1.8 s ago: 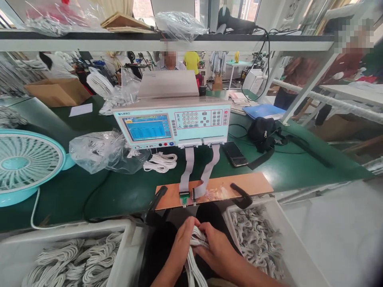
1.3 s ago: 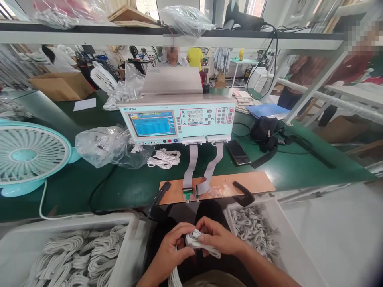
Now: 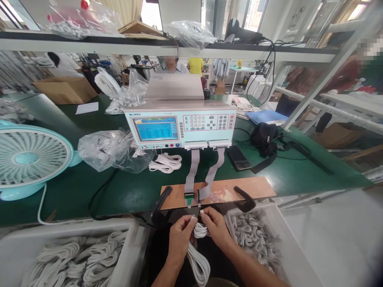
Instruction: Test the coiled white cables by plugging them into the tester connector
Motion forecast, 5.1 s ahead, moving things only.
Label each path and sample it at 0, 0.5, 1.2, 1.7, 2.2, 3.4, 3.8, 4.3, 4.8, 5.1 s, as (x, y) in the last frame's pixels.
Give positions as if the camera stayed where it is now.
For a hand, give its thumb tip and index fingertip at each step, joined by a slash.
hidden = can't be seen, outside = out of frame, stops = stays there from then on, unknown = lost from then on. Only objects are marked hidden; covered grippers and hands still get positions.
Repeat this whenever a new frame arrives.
coiled white cable: (196, 265) (187, 267) (190, 259) (200, 253) (192, 250) (192, 255) (193, 257) (193, 256) (190, 258) (189, 258)
coiled white cable: (202, 264) (192, 267) (195, 257) (205, 252) (197, 250) (197, 256) (198, 256) (198, 255) (195, 256) (194, 256)
left hand: (196, 218)/(196, 221) (192, 215)/(194, 224) (190, 211)/(189, 223) (191, 211)/(194, 217) (191, 207)/(192, 216) (191, 208)/(196, 213) (192, 209)/(195, 214) (192, 210)/(195, 217) (192, 210)/(193, 220) (191, 210)/(192, 219)
right hand: (203, 214)/(202, 220) (199, 211)/(199, 217) (198, 209)/(198, 215) (199, 209)/(195, 212) (198, 209)/(196, 214) (202, 217)/(200, 226) (204, 214)/(203, 219) stops

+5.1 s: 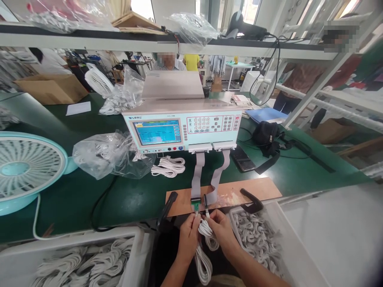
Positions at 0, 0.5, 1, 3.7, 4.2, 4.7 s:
left hand: (200, 216)/(201, 225) (199, 217)/(202, 226) (196, 214)/(195, 213) unknown

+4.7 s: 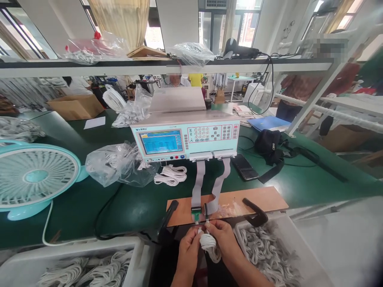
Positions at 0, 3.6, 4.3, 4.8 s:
coiled white cable: (210, 246) (202, 244) (247, 261) hidden
coiled white cable: hidden hidden outside (199, 265)
right hand: (207, 223)/(206, 229) (205, 225)/(203, 231) (244, 244)/(247, 255) outside

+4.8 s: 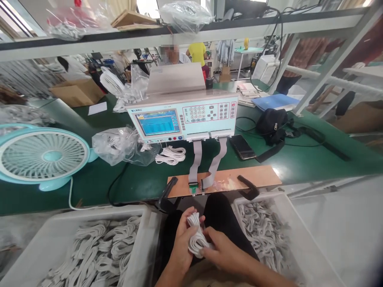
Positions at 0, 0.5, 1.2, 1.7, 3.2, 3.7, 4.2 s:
coiled white cable: (193, 225) (194, 241) (205, 217) (205, 214) (201, 214) stops
coiled white cable: (198, 242) (220, 225) (219, 201) (217, 197) (213, 191) stops
left hand: (198, 226)/(192, 211) (189, 220)/(193, 218) (199, 213)/(205, 208) (199, 209)/(200, 202) (194, 197)/(196, 207) (192, 195)/(193, 206) (191, 196)/(198, 200)
right hand: (202, 253)/(199, 243) (207, 234)/(212, 233) (205, 202)/(208, 204) (204, 200)/(206, 202) (200, 199)/(201, 198) (202, 202)/(205, 195) (202, 199)/(205, 197)

